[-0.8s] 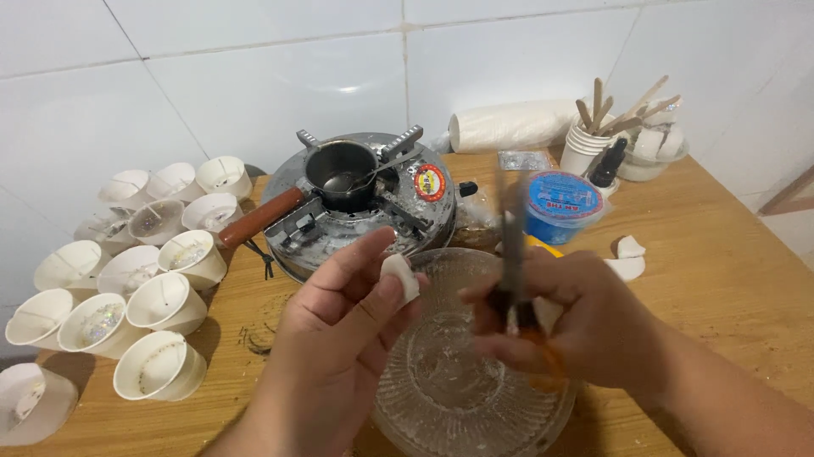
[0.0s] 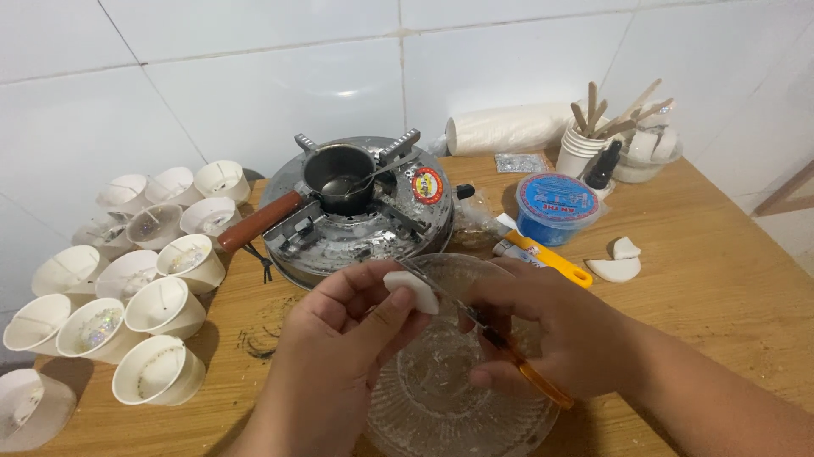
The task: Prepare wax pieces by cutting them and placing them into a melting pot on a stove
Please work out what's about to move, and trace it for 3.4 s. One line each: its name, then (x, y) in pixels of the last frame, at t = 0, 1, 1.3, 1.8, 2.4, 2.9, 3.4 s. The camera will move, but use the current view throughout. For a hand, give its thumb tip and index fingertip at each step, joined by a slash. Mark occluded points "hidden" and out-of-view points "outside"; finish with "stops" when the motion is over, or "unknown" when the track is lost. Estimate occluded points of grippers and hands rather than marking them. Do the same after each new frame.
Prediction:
left hand: (401, 297)/(397, 271) (408, 299)/(402, 283) stops
right hand: (471, 382)/(460, 330) (472, 379)/(456, 332) (470, 367)/(491, 350) (474, 373)/(484, 351) (474, 381)/(486, 355) stops

